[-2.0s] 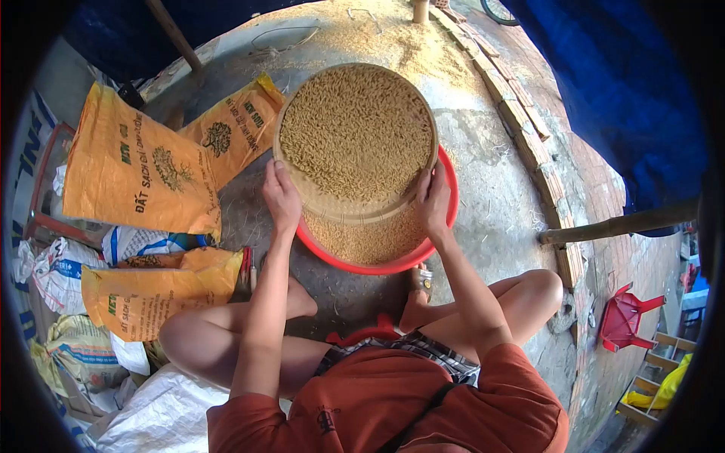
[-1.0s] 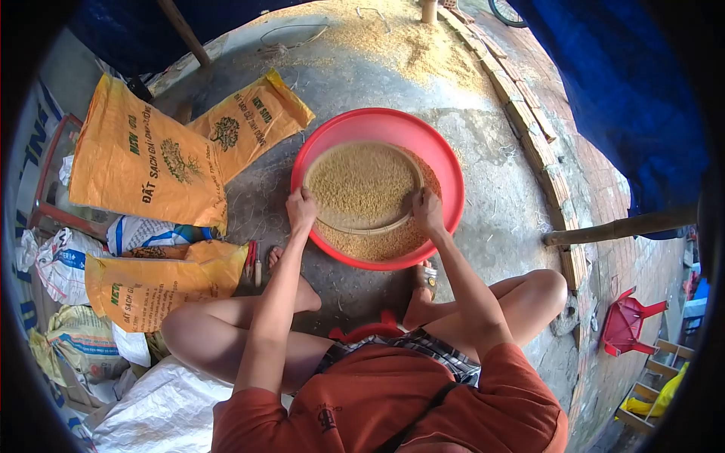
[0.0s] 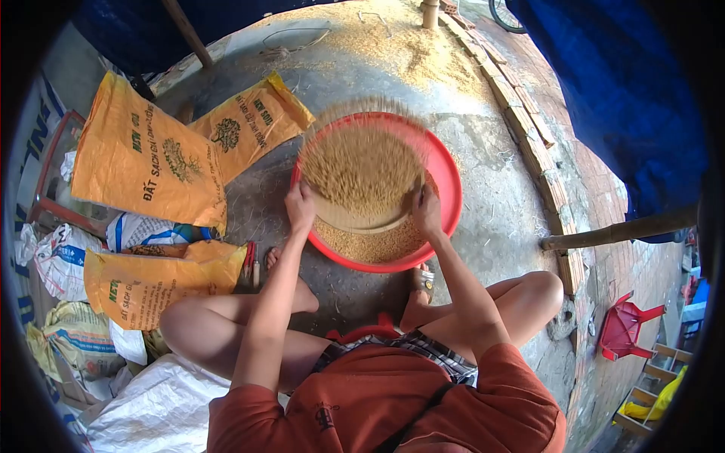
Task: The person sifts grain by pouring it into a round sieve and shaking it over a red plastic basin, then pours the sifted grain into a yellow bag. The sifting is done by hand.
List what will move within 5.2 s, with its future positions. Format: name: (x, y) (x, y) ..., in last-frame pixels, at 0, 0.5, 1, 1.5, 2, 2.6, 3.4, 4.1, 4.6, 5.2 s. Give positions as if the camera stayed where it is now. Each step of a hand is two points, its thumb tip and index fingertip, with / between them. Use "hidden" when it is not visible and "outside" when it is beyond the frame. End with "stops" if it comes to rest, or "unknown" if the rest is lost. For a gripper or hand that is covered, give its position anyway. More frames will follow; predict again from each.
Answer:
round woven sieve: (362, 179) (365, 134) (361, 178) (363, 194) (367, 201) (366, 196) (357, 189) (358, 177) (359, 191) (359, 195)
left hand: (303, 183)/(305, 182) (287, 152)/(295, 154) (300, 178)/(301, 181) (307, 191)/(307, 193) (313, 192)/(313, 197) (313, 190)/(311, 196) (298, 186)/(300, 191) (294, 176)/(297, 180) (301, 188)/(300, 191) (301, 190)/(301, 195)
right hand: (418, 190)/(421, 191) (437, 164)/(439, 155) (421, 185)/(422, 185) (416, 202)/(417, 206) (417, 211)/(418, 217) (418, 207)/(419, 212) (411, 195)/(416, 200) (418, 187)/(421, 188) (414, 197)/(415, 201) (413, 198)/(416, 200)

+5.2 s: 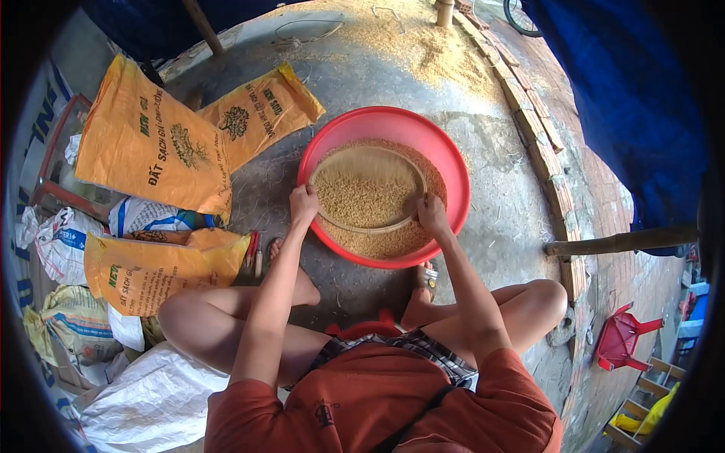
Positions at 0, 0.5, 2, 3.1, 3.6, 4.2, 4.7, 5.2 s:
round woven sieve: (367, 189) (368, 130) (368, 202) (366, 186) (369, 186) (369, 179) (372, 149) (369, 148)
left hand: (309, 182)/(308, 186) (292, 140)/(296, 142) (312, 190)/(312, 196) (306, 183)/(307, 187) (310, 181)/(311, 184) (310, 179)/(310, 183) (304, 158)/(306, 161) (304, 153)/(306, 157)
right hand: (422, 195)/(424, 197) (432, 165)/(433, 158) (415, 217)/(415, 230) (420, 198)/(424, 202) (422, 198)/(427, 197) (423, 192)/(428, 189) (431, 180)/(435, 178) (434, 175)/(439, 170)

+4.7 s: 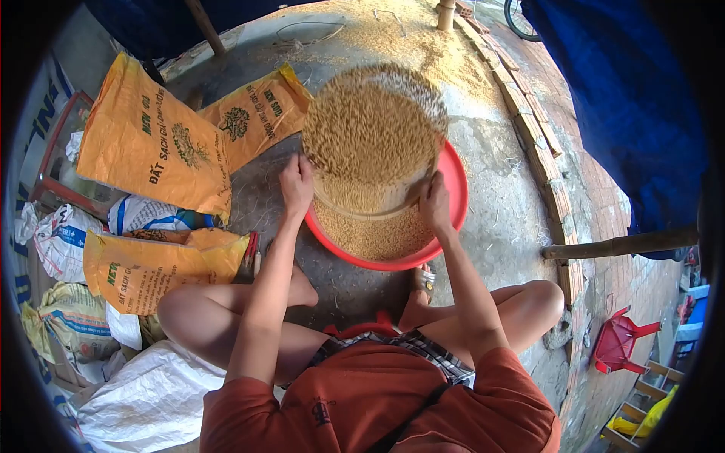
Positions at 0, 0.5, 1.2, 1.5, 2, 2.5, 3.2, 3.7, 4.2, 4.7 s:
round woven sieve: (372, 152) (369, 151) (375, 140) (371, 177) (373, 134) (370, 141) (375, 166) (360, 183) (374, 172) (368, 190)
left hand: (304, 160)/(307, 162) (305, 155)/(307, 158) (300, 145)/(304, 149) (312, 173)/(311, 177) (302, 139)/(303, 144) (301, 148)/(304, 152) (315, 161)/(315, 167) (302, 177)/(307, 187) (315, 172)/(316, 176) (309, 187)/(310, 192)
right hand: (429, 182)/(434, 181) (433, 178)/(438, 173) (443, 171)/(445, 164) (426, 190)/(428, 191) (438, 165)/(440, 155) (432, 175)/(435, 169) (429, 191)/(431, 194) (413, 194)/(412, 205) (429, 191)/(435, 188) (420, 200)/(423, 200)

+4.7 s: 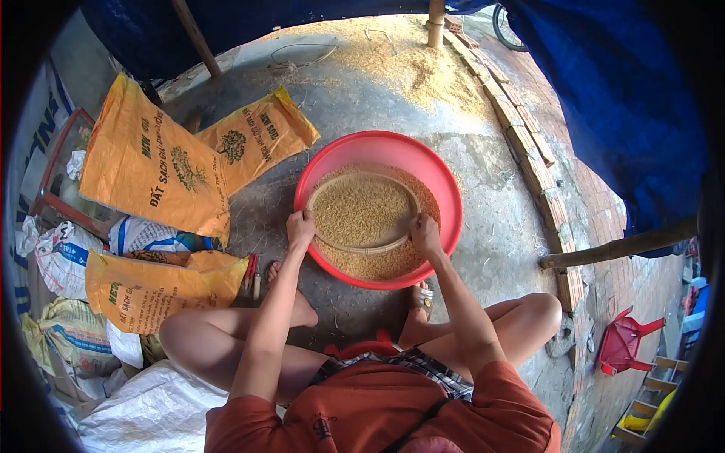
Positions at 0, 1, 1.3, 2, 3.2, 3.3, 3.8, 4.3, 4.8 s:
round woven sieve: (364, 212) (368, 166) (363, 208) (366, 196) (365, 208) (366, 191) (358, 216) (366, 179) (359, 197)
left hand: (306, 210)/(307, 215) (299, 177)/(303, 181) (306, 207)/(307, 214) (307, 196)/(307, 202) (309, 204)/(308, 209) (307, 193)/(308, 196) (304, 209)/(303, 216) (303, 189)/(307, 189) (299, 199)/(301, 201)
right hand: (415, 219)/(418, 219) (429, 197)/(434, 185) (417, 215)/(419, 217) (421, 210)/(423, 210) (418, 219)/(423, 217) (422, 210)/(428, 207) (404, 231)/(411, 233) (418, 211)/(425, 206) (413, 215)/(418, 210)

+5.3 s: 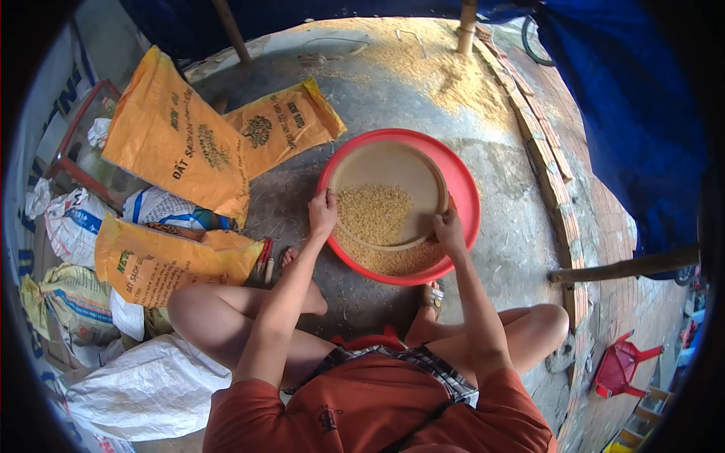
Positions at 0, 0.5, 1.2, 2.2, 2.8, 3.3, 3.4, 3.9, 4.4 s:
round woven sieve: (386, 195) (389, 176) (398, 152) (261, 75) (200, 74) (232, 52) (264, 46) (418, 184) (430, 200)
large yellow printed sack: (176, 137) (176, 137) (184, 146) (220, 137) (208, 141) (207, 131) (212, 123) (195, 129) (188, 147)
left hand: (331, 190)/(331, 193) (319, 154)/(308, 151) (130, 117)/(126, 114) (251, 184)/(260, 167) (244, 152)/(249, 145) (229, 146)/(234, 141) (224, 140)/(230, 134) (140, 109)/(143, 101) (119, 123)/(113, 107)
right hand: (437, 214)/(442, 215) (429, 202)/(424, 202) (447, 180)/(439, 180) (318, 69)/(313, 79) (232, 90)/(242, 74) (264, 80)/(271, 59) (283, 76)/(294, 72) (440, 204)/(435, 205) (445, 219)/(444, 220)

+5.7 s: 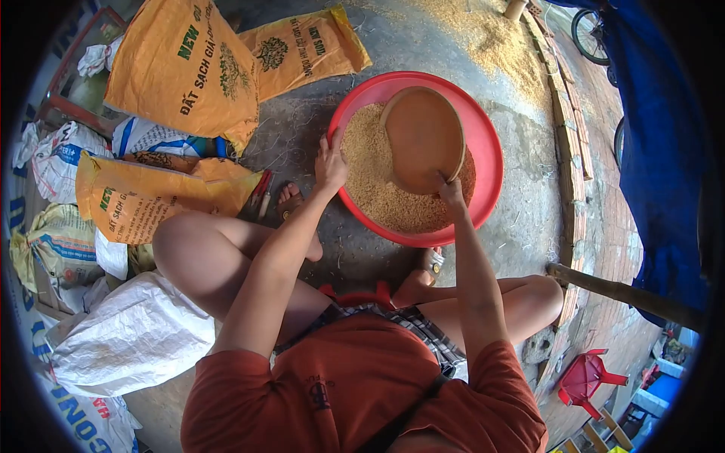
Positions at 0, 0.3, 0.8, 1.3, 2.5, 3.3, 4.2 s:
round woven sieve: (423, 140) (416, 156) (410, 176) (425, 169) (410, 159) (407, 155) (437, 109)
left hand: (340, 153)/(337, 128) (340, 153)/(336, 128) (341, 150)/(345, 126) (345, 150)/(351, 128) (354, 126)/(357, 128) (344, 136)/(344, 131) (344, 94)/(347, 88)
right hand: (438, 170)/(435, 172) (431, 186)/(428, 187) (427, 198)/(424, 202) (444, 194)/(442, 195) (469, 174)/(461, 183) (463, 181)/(465, 180) (495, 169)/(507, 155)

